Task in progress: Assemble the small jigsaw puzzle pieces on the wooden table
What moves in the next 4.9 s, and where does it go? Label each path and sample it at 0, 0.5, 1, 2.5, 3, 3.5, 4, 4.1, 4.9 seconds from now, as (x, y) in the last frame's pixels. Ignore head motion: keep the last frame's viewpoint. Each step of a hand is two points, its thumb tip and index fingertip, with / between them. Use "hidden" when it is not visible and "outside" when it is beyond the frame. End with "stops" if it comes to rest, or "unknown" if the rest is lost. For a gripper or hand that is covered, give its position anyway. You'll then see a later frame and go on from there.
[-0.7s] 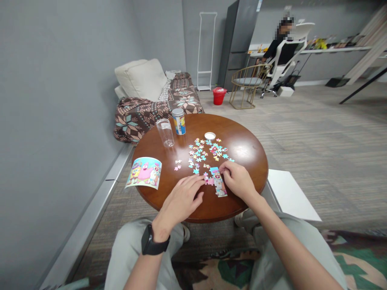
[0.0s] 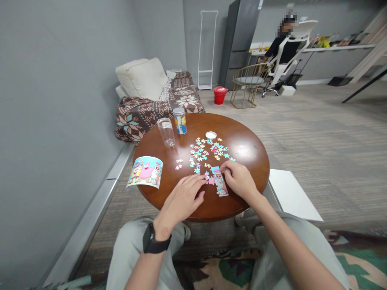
small blue jigsaw piece: hidden hidden (199, 141) (233, 146) (231, 147) (216, 146) (219, 141) (220, 141) (219, 149)
left hand: (202, 192)/(209, 182) (202, 192)/(208, 183) (202, 193)/(208, 183) (202, 192)/(208, 182) (195, 179)/(198, 173) (194, 150)/(196, 150) stops
right hand: (227, 170)/(221, 173) (212, 151)/(207, 150) (201, 143)/(199, 142) (236, 144)/(230, 142) (234, 146)/(228, 143) (223, 150)/(216, 149) (222, 148)/(219, 146) (222, 148)/(220, 146) (219, 150)/(215, 150)

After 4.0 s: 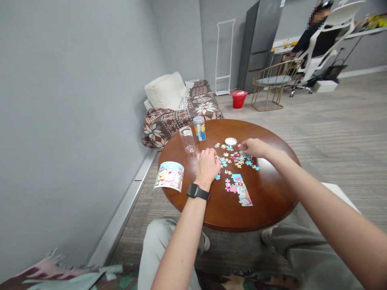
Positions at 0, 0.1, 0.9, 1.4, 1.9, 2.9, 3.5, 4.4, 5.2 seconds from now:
small blue jigsaw piece: (239, 147) (240, 146) (239, 155) (243, 154) (251, 156) (259, 155) (255, 156) (252, 159) (252, 159)
left hand: (213, 159)/(216, 158) (213, 159)/(215, 158) (213, 158)/(214, 159) (213, 161)/(217, 159) (211, 161)/(215, 159) (208, 169)/(213, 167) stops
right hand: (243, 154)/(240, 152) (242, 154)/(240, 152) (240, 157)/(235, 156) (248, 156)/(239, 154) (255, 161)/(247, 157) (264, 161)/(260, 154) (259, 161)/(253, 156) (255, 162)/(253, 160) (255, 161)/(252, 160)

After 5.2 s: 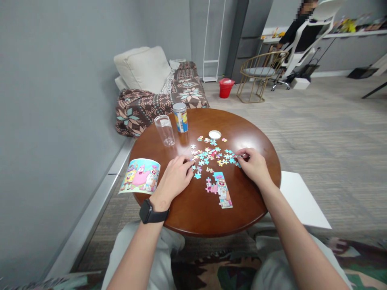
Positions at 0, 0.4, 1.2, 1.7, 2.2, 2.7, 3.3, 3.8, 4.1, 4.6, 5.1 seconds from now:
small pale jigsaw piece: hidden hidden hidden hidden hidden hidden (192, 164) (179, 162) (180, 163) (189, 160) (187, 157)
left hand: (191, 168)/(195, 165) (190, 169)/(196, 164) (190, 169)/(196, 163) (190, 169)/(196, 164) (190, 168)/(196, 164) (188, 167)/(195, 164) (181, 169)/(194, 170) (169, 166)/(180, 161) (171, 168)/(180, 168) (174, 172)/(189, 164) (178, 170)/(188, 161)

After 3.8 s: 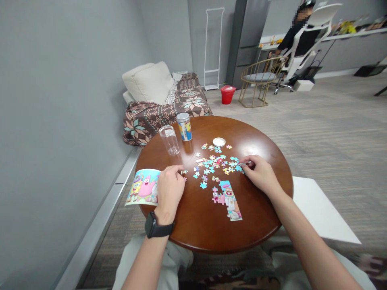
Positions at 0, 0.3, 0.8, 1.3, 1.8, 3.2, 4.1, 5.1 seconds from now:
small pale jigsaw piece: (184, 172) (185, 173) (194, 169) (192, 166) (191, 165) hidden hidden hidden
left hand: (174, 175)/(185, 170) (176, 178)/(185, 177) (180, 182)/(194, 173) (183, 179)/(193, 169) (186, 176)/(194, 172) (192, 176)/(197, 168) (209, 164)/(207, 157) (211, 171)/(206, 171)

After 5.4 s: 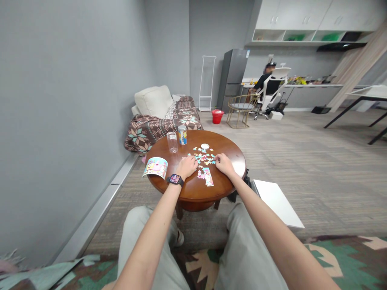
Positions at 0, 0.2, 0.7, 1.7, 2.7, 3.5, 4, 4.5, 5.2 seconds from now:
left hand: (196, 161)/(195, 163) (198, 164)/(198, 161) (198, 166)/(197, 159) (194, 164)/(194, 158) (187, 163)/(192, 164) (187, 162)/(190, 161) (184, 161)/(186, 161) (185, 161)/(187, 161) (193, 162)/(196, 162)
right hand: (218, 161)/(213, 161) (217, 161)/(213, 160) (213, 161)/(212, 161) (199, 159)/(195, 156) (224, 148)/(219, 152) (231, 148)/(222, 153) (215, 160)/(211, 157) (209, 159)/(206, 157) (210, 158)/(208, 158)

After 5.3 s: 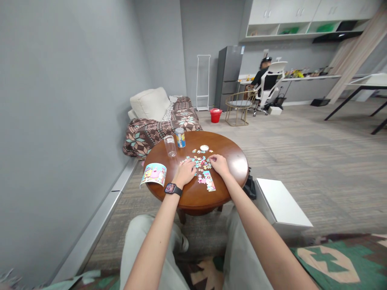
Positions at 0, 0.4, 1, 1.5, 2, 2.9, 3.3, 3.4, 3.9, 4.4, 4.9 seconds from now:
right hand: (211, 160)/(208, 161) (214, 160)/(210, 159) (214, 160)/(210, 159) (214, 160)/(210, 159) (214, 160)/(211, 159) (214, 160)/(211, 158) (215, 159)/(212, 158) (216, 157)/(213, 156) (203, 165)/(202, 164) (203, 170)/(202, 170) (205, 173)/(203, 174)

